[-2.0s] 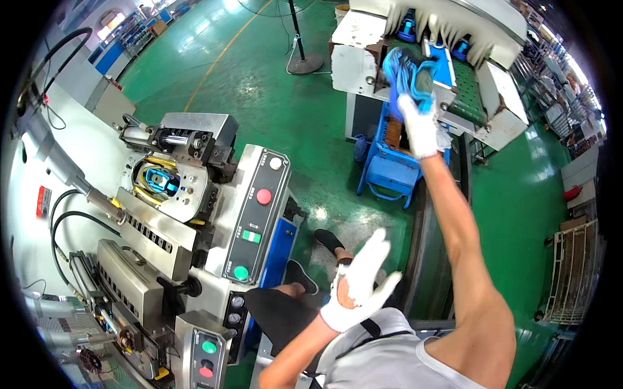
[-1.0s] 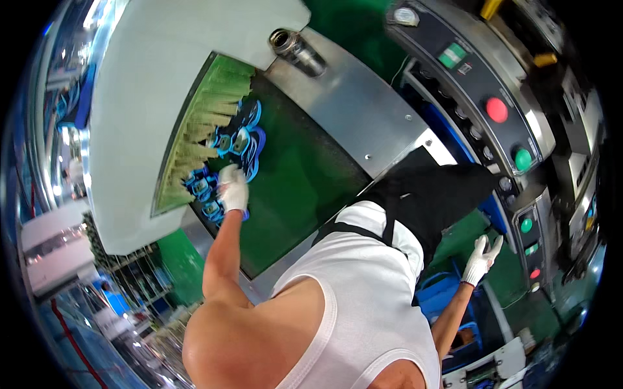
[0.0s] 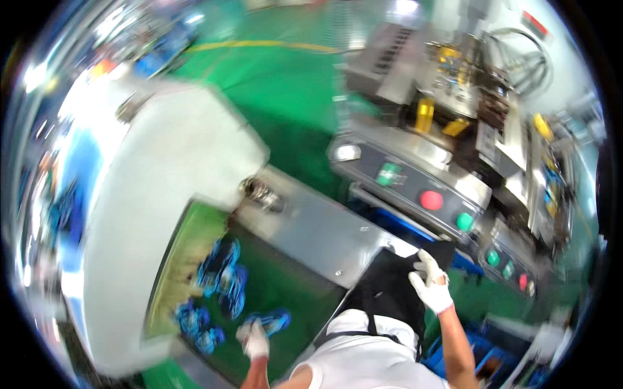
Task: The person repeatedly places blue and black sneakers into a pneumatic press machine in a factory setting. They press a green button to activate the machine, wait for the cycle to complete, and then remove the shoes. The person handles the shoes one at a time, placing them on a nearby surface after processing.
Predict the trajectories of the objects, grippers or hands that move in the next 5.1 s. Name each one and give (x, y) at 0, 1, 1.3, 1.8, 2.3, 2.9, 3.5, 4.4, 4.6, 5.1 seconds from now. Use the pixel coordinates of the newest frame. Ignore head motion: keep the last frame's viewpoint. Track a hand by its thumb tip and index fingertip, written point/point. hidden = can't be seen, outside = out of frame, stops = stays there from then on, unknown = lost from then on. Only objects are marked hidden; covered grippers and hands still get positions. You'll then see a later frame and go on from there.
blue and black sneaker: (268, 322) (456, 320) (481, 319) (473, 321) (509, 308) (545, 174) (559, 170) stops
blue and black sneaker: (551, 190) (551, 190) (551, 190) (536, 167) (563, 194) (426, 274) (417, 270) (471, 310) (493, 347) hidden
left hand: (262, 325)/(254, 322) (491, 320)/(515, 292) (537, 228)/(554, 206) (547, 162)/(548, 156) (570, 174)/(575, 167) (414, 279)/(430, 282) (405, 270)/(423, 274) (474, 332)/(487, 330) (478, 380)/(497, 380) (432, 326)/(452, 322)
right hand: (412, 278)/(422, 254) (460, 313)/(465, 305) (462, 340)/(467, 326) (449, 339)/(451, 334) (488, 327)/(495, 324) (545, 169)/(551, 174) (543, 196)/(558, 190) (433, 325)/(467, 325) (463, 359)/(475, 363) unknown

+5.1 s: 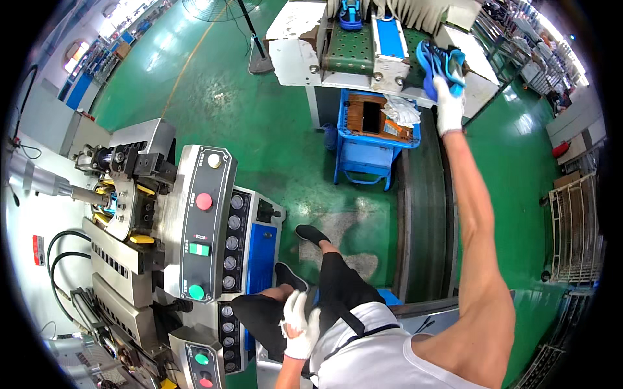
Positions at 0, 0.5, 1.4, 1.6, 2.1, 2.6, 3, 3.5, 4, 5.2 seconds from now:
blue and black sneaker: hidden hidden outside outside outside (261, 337) (244, 328) (139, 360) (131, 318) (136, 366)
blue and black sneaker: hidden hidden (140, 359) (140, 359) (140, 359) (143, 341) (128, 366) outside outside outside
left hand: (315, 311)/(303, 294) (272, 369)/(266, 368) outside outside outside (139, 336)/(131, 345) (128, 370)/(122, 378) outside outside outside
right hand: (435, 77)/(446, 73) (414, 66)/(421, 62) (271, 343)/(258, 339) (285, 380)/(267, 377) (278, 377)/(259, 367) (307, 329)/(286, 301) (288, 311)/(271, 302) (131, 359)/(132, 355) (133, 318)/(134, 313) (276, 351)/(251, 344)

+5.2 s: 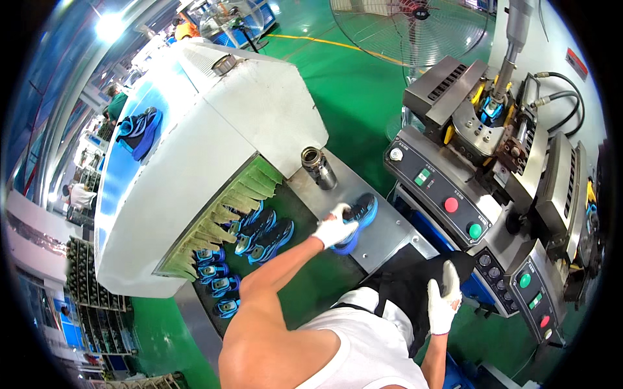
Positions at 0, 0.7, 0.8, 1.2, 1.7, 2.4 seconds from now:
blue and black sneaker: (355, 222) (494, 376) outside hidden hidden hidden
left hand: (357, 224)/(348, 208) (460, 385)/(492, 370) outside (433, 333)/(454, 325) (408, 265)/(414, 255) (225, 310)/(215, 314)
right hand: (431, 284)/(450, 264) (468, 362)/(484, 388) outside unknown

